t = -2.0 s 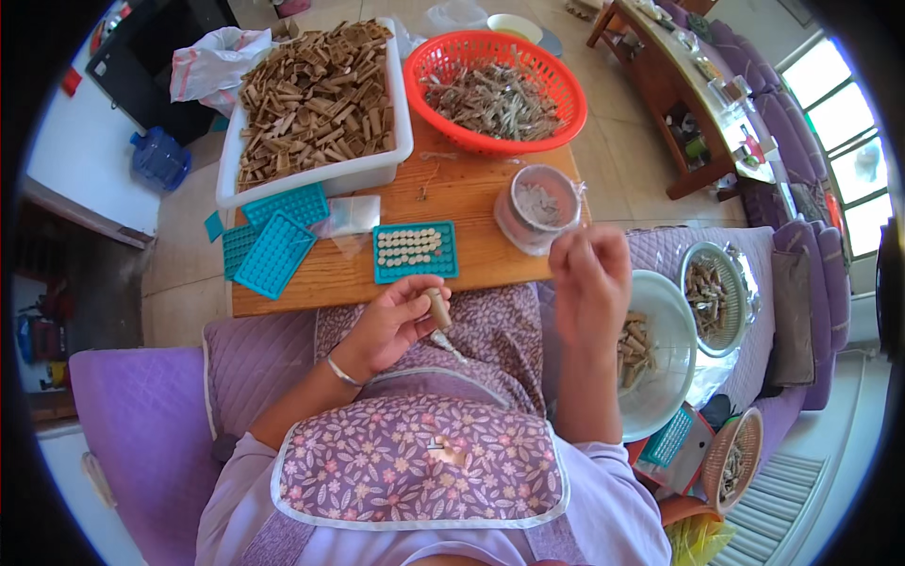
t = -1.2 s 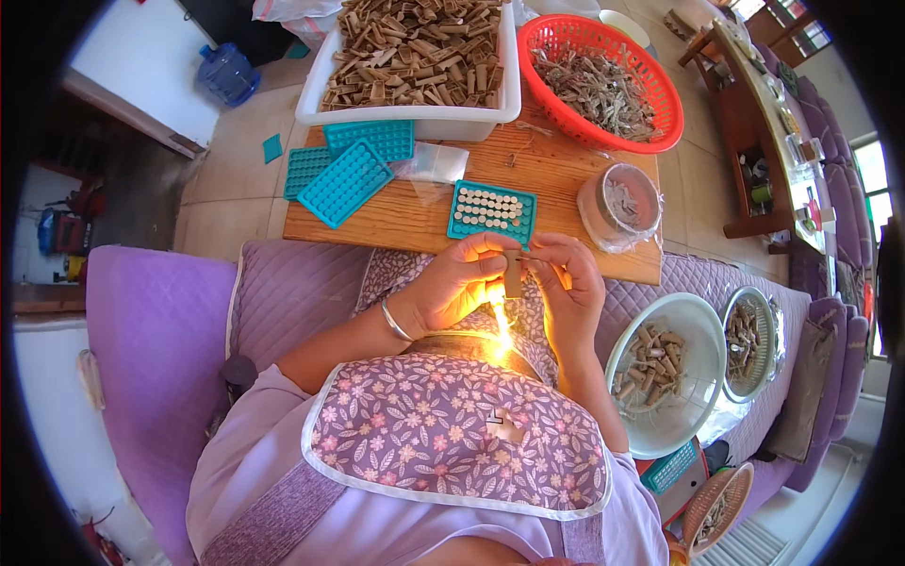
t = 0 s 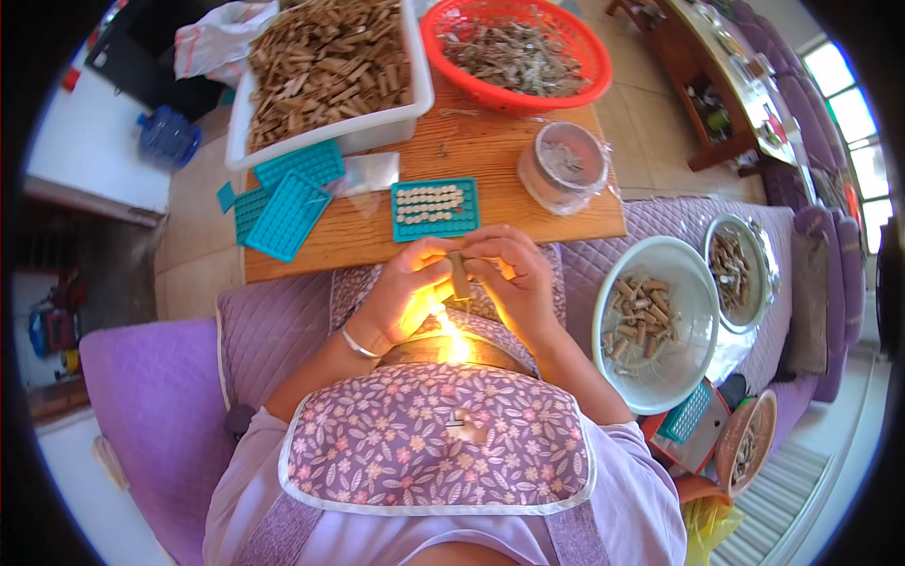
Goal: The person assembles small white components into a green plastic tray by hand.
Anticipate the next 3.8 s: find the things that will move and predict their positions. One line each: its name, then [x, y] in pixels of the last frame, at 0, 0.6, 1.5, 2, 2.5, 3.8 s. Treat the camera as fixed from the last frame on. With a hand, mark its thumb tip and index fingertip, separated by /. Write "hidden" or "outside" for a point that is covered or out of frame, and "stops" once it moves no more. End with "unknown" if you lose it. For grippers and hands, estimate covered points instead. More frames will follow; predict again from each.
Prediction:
brown cork-shaped string light: [460, 276] [454, 287] [454, 292] [471, 280] [487, 277] hidden
left hand: [449, 261]/[459, 247] [443, 275]/[450, 260] [437, 278]/[445, 260] [456, 271]/[465, 247] [477, 280]/[487, 255] [324, 113]/[317, 109]
right hand: [471, 263]/[475, 254] [472, 277]/[480, 273] [465, 281]/[476, 273] [482, 273]/[488, 250] [499, 301]/[509, 264] [491, 134]/[490, 125]

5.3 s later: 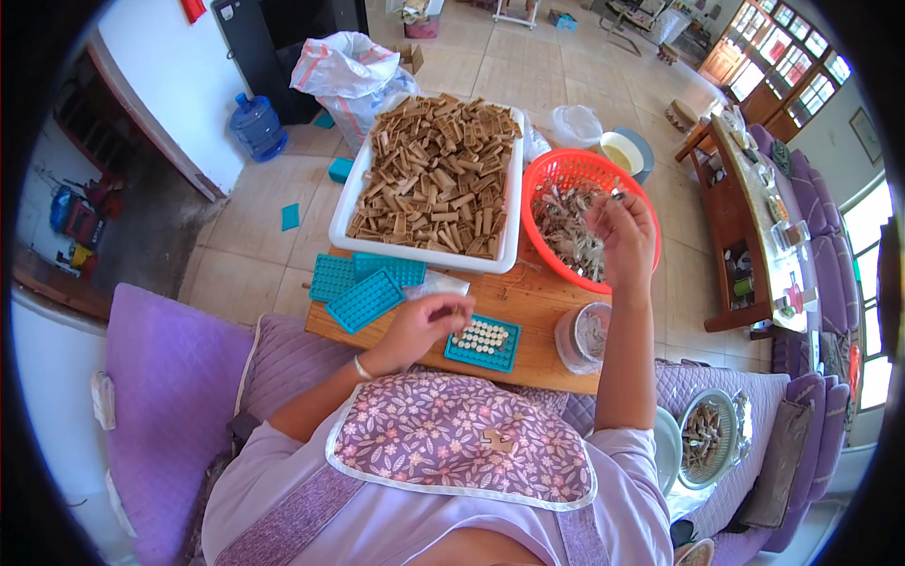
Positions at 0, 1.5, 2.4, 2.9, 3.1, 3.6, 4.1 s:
teal tray of button batteries: [482, 341] [482, 341] [482, 341] [482, 341] [482, 341] [475, 332] [493, 318]
brown plastic half shell: hidden [484, 324] [484, 322] [479, 321] [469, 318] [444, 314] [474, 342]
small LED wire bundle: [614, 198] [491, 323] [484, 335] [484, 337] [471, 337] [448, 349] hidden
left hand: [464, 324]/[474, 309] [490, 342]/[499, 315] [483, 327]/[495, 307] [477, 318]/[488, 302] [462, 311]/[473, 300] [436, 305]/[449, 292] [475, 334]/[481, 325]
right hand: [619, 199]/[618, 196] [500, 343]/[504, 335] [492, 349]/[495, 323] [496, 342]/[497, 331] [480, 350]/[479, 325] [486, 362]/[497, 310] [525, 321]/[529, 309]

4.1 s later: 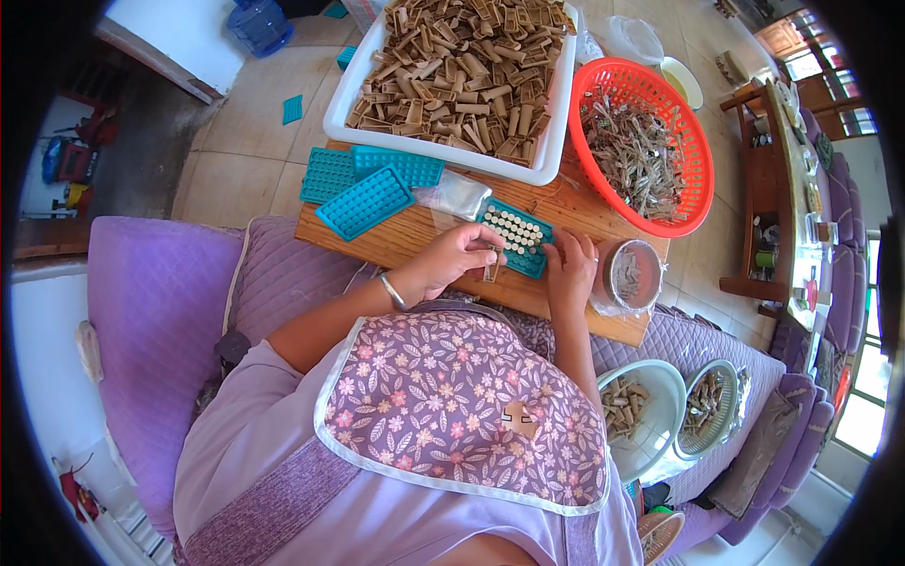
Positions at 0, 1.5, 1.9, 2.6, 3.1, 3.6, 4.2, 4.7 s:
brown plastic half shell: [492, 263] [502, 270] [500, 273] [497, 269] [495, 272] [471, 258] [432, 214] [499, 233]
small LED wire bundle: hidden hidden hidden hidden hidden hidden [442, 252] [493, 271]
left hand: [495, 255]/[502, 244] [505, 262]/[512, 255] [505, 263]/[512, 255] [500, 259]/[506, 252] [501, 267]/[506, 260] [470, 251]/[479, 240] [424, 201]/[435, 192] [498, 223]/[503, 208]
right hand: [552, 246]/[558, 233] [543, 255]/[544, 246] [521, 264]/[525, 259] [529, 252]/[531, 249] [511, 267]/[516, 262] [492, 222]/[501, 209] [459, 121]/[453, 106] [521, 243]/[535, 216]

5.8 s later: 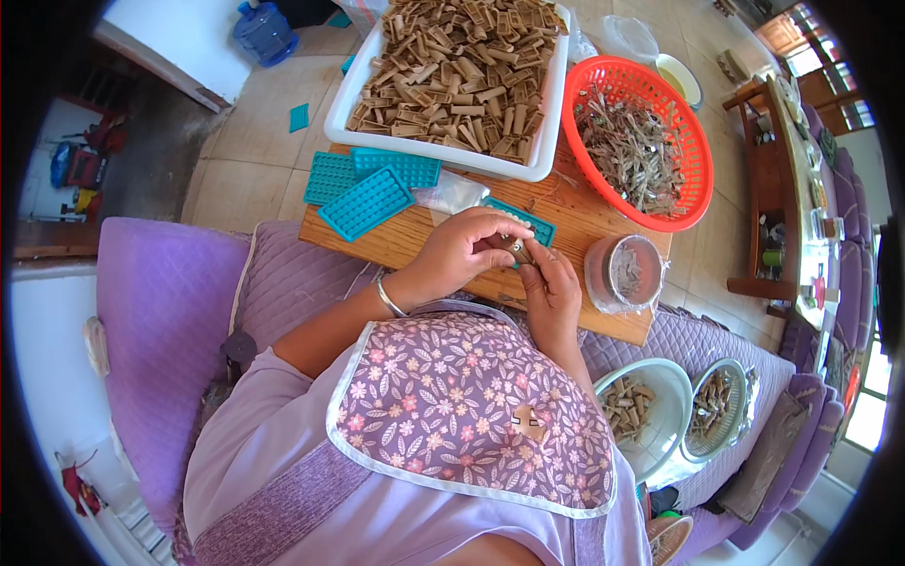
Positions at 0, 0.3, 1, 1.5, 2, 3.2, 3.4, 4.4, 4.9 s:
brown plastic half shell: [516, 250] [517, 268] [517, 268] [521, 273] [529, 273] [530, 280] [526, 278] [546, 308] hidden
brown plastic cover half: [522, 252] [521, 269] [518, 268] [522, 273] [531, 273] [532, 279] [528, 278] [547, 308] hidden
left hand: [514, 260]/[521, 232] [513, 275]/[524, 255] [510, 253]/[524, 245] [519, 256]/[532, 250] [525, 258]/[536, 247] [528, 267]/[536, 259] [524, 265]/[532, 256] [521, 288]/[537, 267] [428, 98]/[432, 96]
right hand: [523, 268]/[532, 239] [518, 280]/[525, 258] [614, 260]/[616, 252] [634, 268]/[636, 263] [553, 267]/[555, 260] [548, 275]/[551, 268] [546, 273]/[548, 268] [555, 328]/[568, 312] [649, 363]/[662, 356]

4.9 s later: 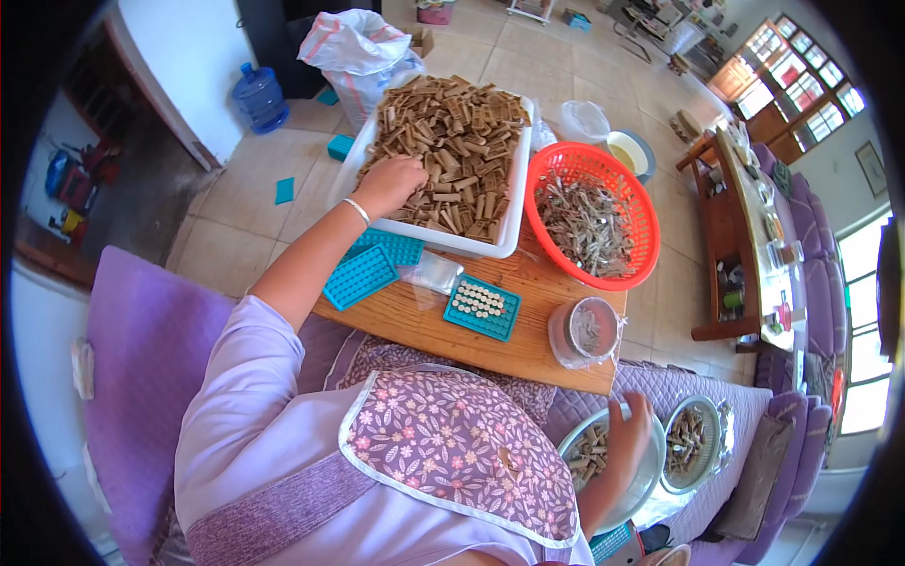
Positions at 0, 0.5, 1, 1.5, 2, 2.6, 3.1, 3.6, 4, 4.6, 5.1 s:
brown plastic half shell: hidden [433, 334] [460, 325] [488, 315] [502, 331] [495, 328] [489, 323] [484, 332] [484, 341] [480, 326] [480, 322]
small LED wire bundle: hidden hidden hidden [539, 274] [522, 313] [515, 338] [508, 328] [492, 337] [490, 346] [484, 334] [484, 330]
left hand: [415, 187]/[418, 185] [441, 335]/[450, 328] [477, 376]/[489, 362] [485, 325]/[495, 306] [501, 341]/[518, 322] [501, 327]/[508, 314] [497, 334]/[502, 317] [491, 349]/[492, 325] [489, 355]/[488, 335] [484, 334]/[492, 318] [484, 327]/[490, 315]
right hand: [615, 407]/[626, 399] [569, 214]/[570, 204] [638, 203]/[639, 193] [567, 268]/[573, 255] [547, 305]/[554, 296] [534, 322]/[540, 316] [515, 336]/[521, 331] [495, 344]/[499, 339] [494, 353]/[496, 347] [495, 347]/[495, 332] [493, 351]/[494, 337]

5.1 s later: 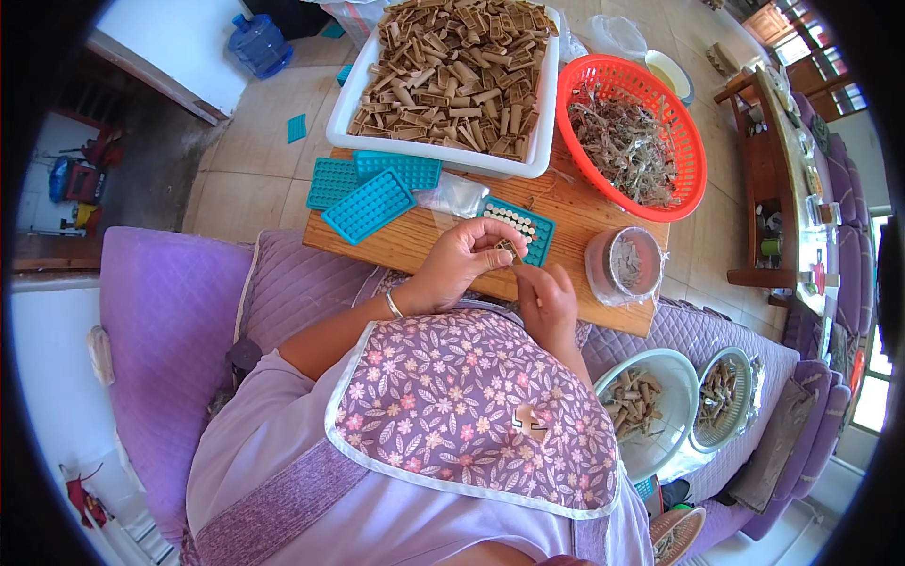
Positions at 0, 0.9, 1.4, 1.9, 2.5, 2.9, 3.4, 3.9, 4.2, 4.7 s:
brown plastic half shell: [506, 250] [489, 261] [492, 262] [488, 267] [494, 265] [483, 267] [492, 266] [490, 265] [490, 271] [490, 292]
small LED wire bundle: [511, 260] [485, 289] hidden hidden hidden hidden hidden hidden hidden hidden
left hand: [510, 256]/[517, 242] [489, 246]/[498, 236] [496, 253]/[505, 244] [494, 255]/[503, 249] [496, 256]/[504, 248] [491, 254]/[499, 249] [494, 254]/[502, 246] [492, 254]/[500, 246] [493, 262]/[501, 253] [490, 285]/[499, 275]
right hand: [521, 283]/[522, 268] [540, 240]/[543, 237] [509, 257]/[514, 252] [541, 244]/[542, 237] [506, 261]/[511, 255] [534, 244]/[534, 239] [538, 236]/[539, 232] [515, 249]/[519, 247] [503, 261]/[507, 258] [502, 283]/[505, 277]

